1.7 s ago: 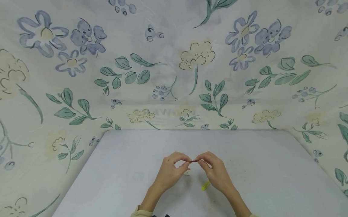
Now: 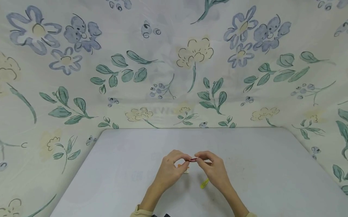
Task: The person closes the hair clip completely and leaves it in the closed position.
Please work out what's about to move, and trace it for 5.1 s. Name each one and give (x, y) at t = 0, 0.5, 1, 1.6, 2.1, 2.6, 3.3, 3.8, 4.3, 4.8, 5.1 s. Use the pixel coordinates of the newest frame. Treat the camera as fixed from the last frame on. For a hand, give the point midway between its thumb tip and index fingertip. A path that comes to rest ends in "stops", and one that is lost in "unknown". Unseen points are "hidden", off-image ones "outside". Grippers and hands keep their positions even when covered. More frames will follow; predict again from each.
dark red snap hair clip: (192, 160) (191, 160) (191, 160) (190, 160) (189, 161) (182, 165) (171, 172) (168, 176) (167, 177) stops
left hand: (181, 160) (181, 160) (180, 160) (179, 160) (178, 159) (172, 164) (161, 171) (157, 175) stops
right hand: (187, 157) (185, 158) (184, 160) (183, 160) (182, 161) (175, 165) (164, 171) (161, 175) stops

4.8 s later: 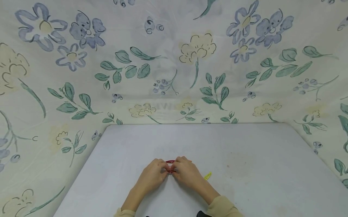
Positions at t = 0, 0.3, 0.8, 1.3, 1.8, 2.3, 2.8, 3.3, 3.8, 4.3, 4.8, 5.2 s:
left hand: (160, 171) (160, 171) (159, 171) (159, 171) (159, 171) (160, 170) (163, 167) (167, 167) (174, 168) (185, 167) (194, 172) (194, 175)
right hand: (164, 171) (164, 170) (164, 170) (164, 170) (165, 170) (168, 168) (178, 165) (188, 165) (196, 165) (200, 169) (202, 172) (201, 174)

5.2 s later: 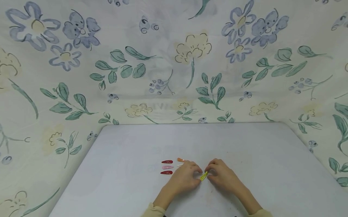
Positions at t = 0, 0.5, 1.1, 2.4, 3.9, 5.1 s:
yellow snap hair clip: (204, 176) (203, 177) (203, 176) (202, 172) (193, 162) (193, 160)
left hand: (191, 176) (191, 178) (191, 178) (188, 172) (182, 162) (182, 160)
right hand: (198, 174) (198, 175) (198, 174) (197, 171) (189, 161) (189, 159)

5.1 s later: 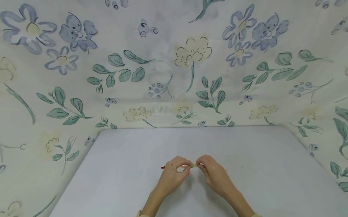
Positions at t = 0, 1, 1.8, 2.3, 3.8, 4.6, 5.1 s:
yellow snap hair clip: (194, 166) (194, 169) (195, 169) (193, 168) (192, 167) (186, 165) (184, 169)
left hand: (182, 166) (183, 170) (184, 170) (183, 168) (181, 166) (174, 165) (172, 167)
right hand: (189, 164) (188, 167) (188, 168) (188, 167) (187, 165) (180, 166) (178, 168)

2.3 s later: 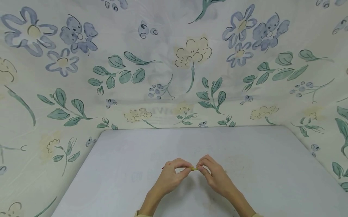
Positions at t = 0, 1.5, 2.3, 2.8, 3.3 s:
yellow snap hair clip: (194, 169) (192, 168) (187, 166) (185, 169) (182, 173)
left hand: (184, 168) (182, 166) (175, 166) (173, 168) (170, 172)
right hand: (189, 168) (187, 166) (181, 166) (178, 169) (177, 173)

